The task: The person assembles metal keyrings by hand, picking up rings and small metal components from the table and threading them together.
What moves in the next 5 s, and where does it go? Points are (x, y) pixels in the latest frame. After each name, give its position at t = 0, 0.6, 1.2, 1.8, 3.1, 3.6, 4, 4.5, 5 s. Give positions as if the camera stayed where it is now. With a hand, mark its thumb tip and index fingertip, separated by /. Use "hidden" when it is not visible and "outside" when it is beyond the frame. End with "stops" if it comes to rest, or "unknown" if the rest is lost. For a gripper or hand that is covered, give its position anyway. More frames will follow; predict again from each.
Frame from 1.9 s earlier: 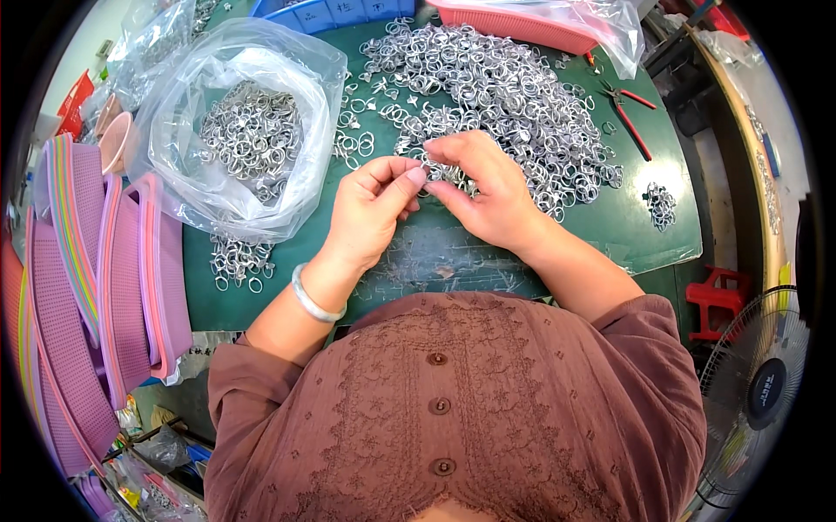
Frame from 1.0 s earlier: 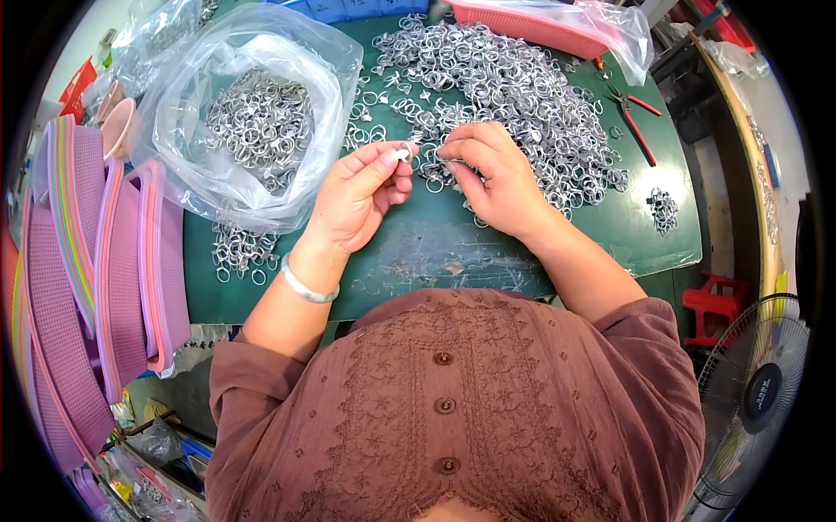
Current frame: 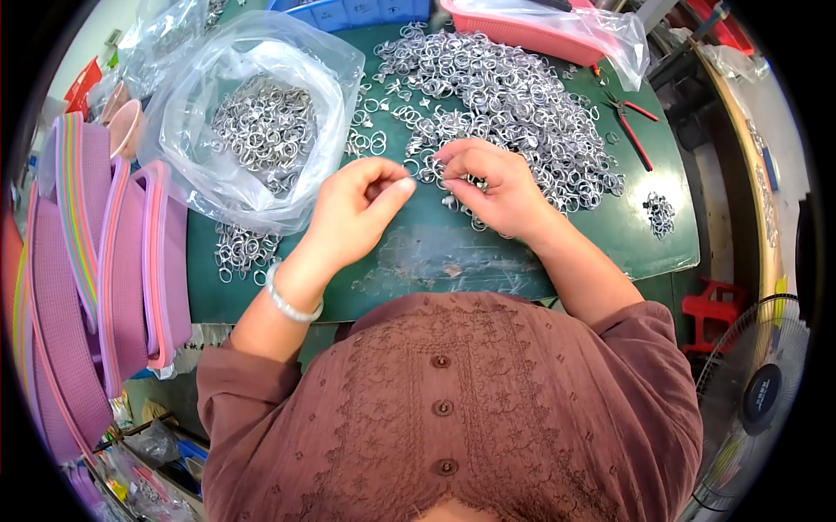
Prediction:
silver metal ring: hidden (451, 175) (443, 168) (416, 148) hidden hidden hidden hidden hidden
silver metal ring: hidden (437, 217) (437, 217) (437, 217) (441, 168) (441, 167) (430, 160) (392, 165) hidden
left hand: (409, 187)/(405, 182) (450, 189)/(448, 166) (439, 171)/(437, 164) (401, 143)/(422, 151) (429, 167)/(435, 169) (432, 167)/(441, 172) (412, 153)/(433, 164) (377, 137)/(406, 131) (421, 163)/(427, 160)
right hand: (452, 184)/(453, 176) (460, 174)/(458, 159) (460, 171)/(459, 154) (458, 172)/(453, 161) (450, 186)/(436, 152) (451, 184)/(442, 155) (456, 175)/(450, 144) (451, 173)/(445, 159) (450, 162)/(446, 156)

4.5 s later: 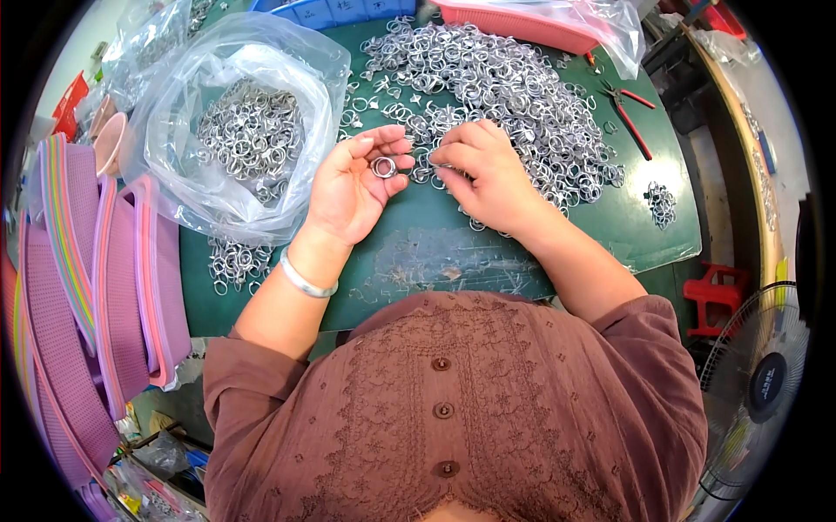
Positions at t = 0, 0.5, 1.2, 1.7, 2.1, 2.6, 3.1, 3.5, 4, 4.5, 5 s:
silver metal ring: hidden (429, 158) (434, 168) (434, 161) (420, 158) (384, 174) hidden hidden hidden hidden hidden
silver metal ring: hidden hidden hidden hidden hidden hidden (447, 163) (444, 167) (433, 177) (352, 243) hidden
left hand: (366, 138)/(396, 130) (414, 163)/(420, 159) (426, 168)/(432, 174) (421, 160)/(429, 168) (407, 155)/(427, 162) (384, 145)/(407, 142) (438, 180)/(441, 178) (436, 173)/(436, 174) (419, 177)/(424, 180) (344, 243)/(347, 247) (255, 266)/(252, 271)
right hand: (446, 172)/(439, 157) (444, 160)/(440, 154) (445, 179)/(437, 155) (447, 179)/(439, 145) (456, 163)/(449, 141) (445, 183)/(440, 174) (452, 156)/(439, 151) (455, 159)/(441, 157) (458, 154)/(442, 149) (453, 192)/(448, 180) (432, 180)/(424, 172)

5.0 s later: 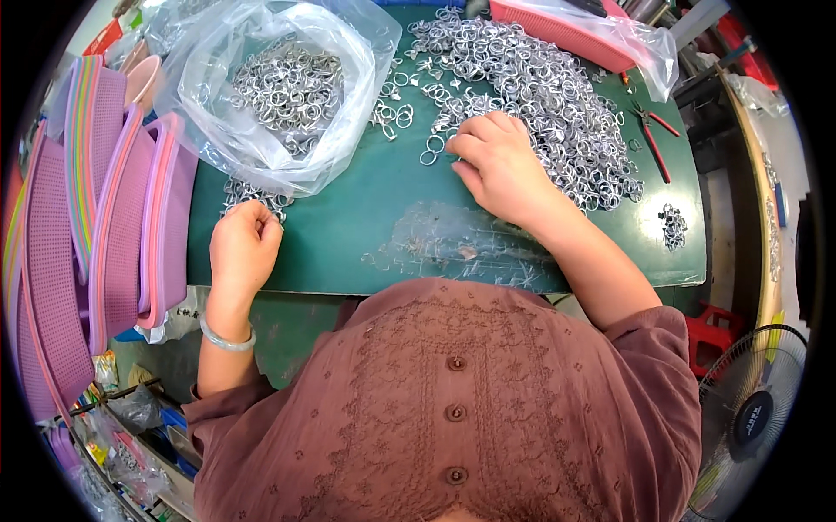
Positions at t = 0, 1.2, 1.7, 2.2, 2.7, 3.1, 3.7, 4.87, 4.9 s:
silver metal ring: hidden (487, 129) (480, 127) (482, 127) (481, 133) (464, 111) (424, 116) hidden hidden
left hand: (270, 220)/(266, 225) (481, 128)/(483, 137) (463, 125)/(475, 129) (478, 130)/(482, 134) (467, 128)/(474, 135) (446, 107)/(466, 116) (418, 93)/(440, 90) (477, 136)/(482, 131) (479, 136)/(483, 132)
right hand: (463, 162)/(456, 153) (492, 140)/(493, 123) (488, 140)/(487, 118) (490, 142)/(496, 117) (492, 148)/(496, 120) (499, 134)/(499, 104) (482, 152)/(481, 141) (503, 119)/(495, 116) (502, 120)/(493, 118)

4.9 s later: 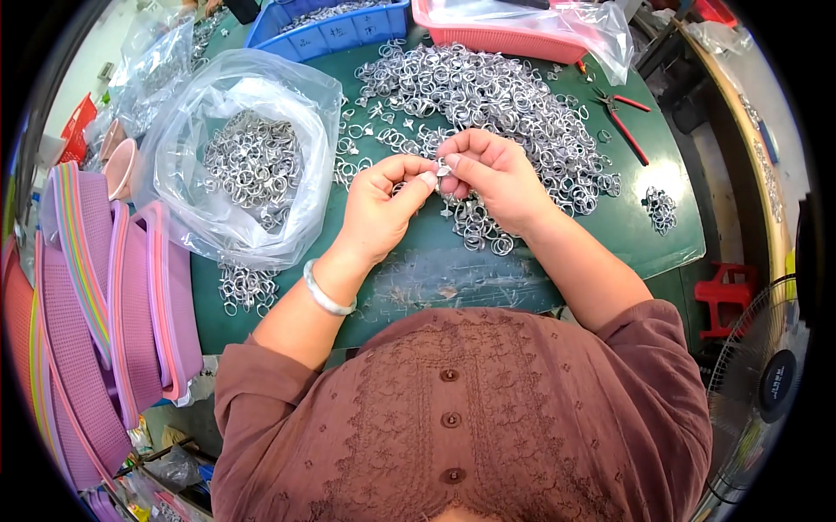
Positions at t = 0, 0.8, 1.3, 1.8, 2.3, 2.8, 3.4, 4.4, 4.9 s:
silver metal ring: (441, 170) (425, 161) (417, 158) hidden hidden hidden hidden hidden hidden
silver metal ring: (445, 213) (445, 213) (445, 213) (437, 192) (428, 169) (426, 172) (421, 156) (380, 169) hidden
left hand: (432, 176)/(437, 170) (416, 163)/(430, 158) (412, 162)/(427, 158) (406, 166)/(417, 163) (410, 165)/(420, 168) (432, 183)/(425, 171) (413, 159)/(424, 152) (372, 147)/(394, 141) (415, 167)/(416, 172)
right hand: (452, 154)/(443, 153) (457, 155)/(446, 142) (452, 162)/(442, 153) (447, 206)/(444, 202) (443, 182)/(441, 172) (444, 182)/(439, 172) (455, 165)/(449, 154) (437, 193)/(436, 184) (439, 190)/(435, 182)

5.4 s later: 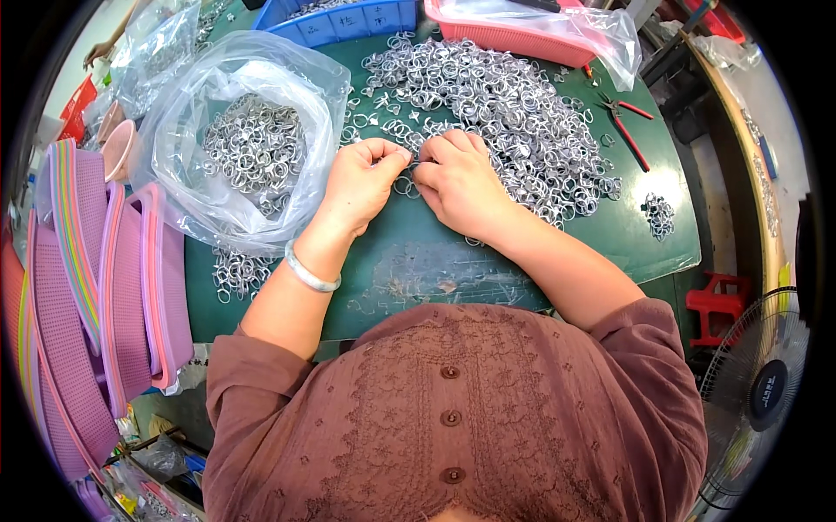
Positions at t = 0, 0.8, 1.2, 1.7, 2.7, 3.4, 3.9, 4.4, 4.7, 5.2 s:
silver metal ring: hidden (433, 164) (438, 166) (431, 157) (387, 159) hidden hidden hidden hidden hidden
silver metal ring: hidden hidden hidden hidden hidden (436, 151) (434, 160) (434, 162) (434, 167) (431, 177)
left hand: (406, 152)/(409, 159) (421, 161)/(423, 166) (423, 165)/(428, 168) (412, 150)/(432, 161) (378, 136)/(402, 134) (403, 146)/(413, 143) (419, 158)/(425, 159) (418, 158)/(427, 162) (417, 157)/(424, 165) (418, 163)/(422, 173)
right hand: (423, 187)/(424, 183) (442, 182)/(442, 152) (443, 181)/(444, 157) (446, 175)/(446, 140) (437, 181)/(434, 179) (442, 152)/(441, 157) (446, 163)/(443, 147) (437, 177)/(432, 151) (436, 183)/(439, 159) (432, 193)/(440, 174)

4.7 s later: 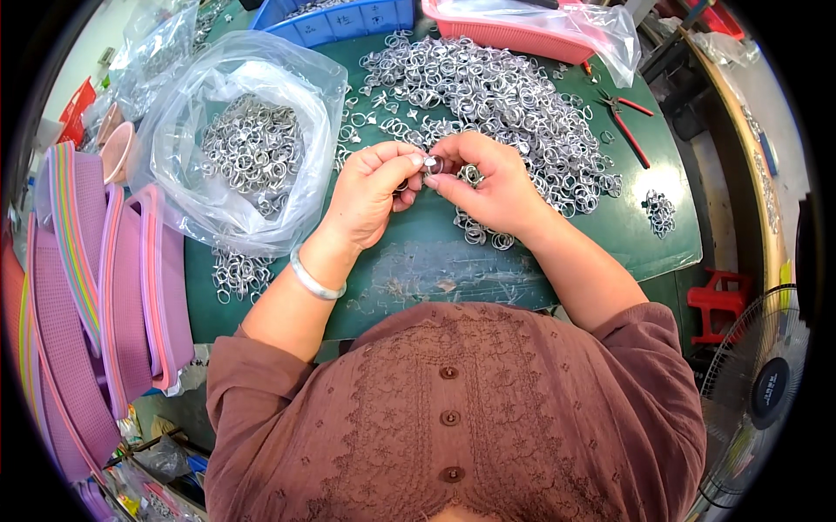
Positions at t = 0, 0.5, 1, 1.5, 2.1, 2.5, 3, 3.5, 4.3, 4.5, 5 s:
silver metal ring: (432, 164) (430, 175) (430, 177) (433, 172) (348, 233) (311, 272) (265, 271) hidden hidden hidden hidden
left hand: (415, 155)/(422, 162) (416, 160)/(420, 171) (416, 163)/(420, 172) (419, 164)/(422, 174) (337, 230)/(338, 240) (300, 272)/(305, 280) (258, 271)/(258, 277) (333, 251)/(324, 256) (417, 186)/(414, 183) (420, 183)/(418, 180) (428, 189)/(430, 199)
right hand: (435, 180)/(437, 156) (431, 191)/(438, 171) (430, 192)/(438, 172) (438, 187)/(435, 162) (442, 173)/(437, 165) (436, 183)/(428, 171) (431, 186)/(423, 172) (426, 187)/(422, 178) (433, 171)/(430, 165) (438, 174)/(433, 166) (445, 179)/(436, 172)

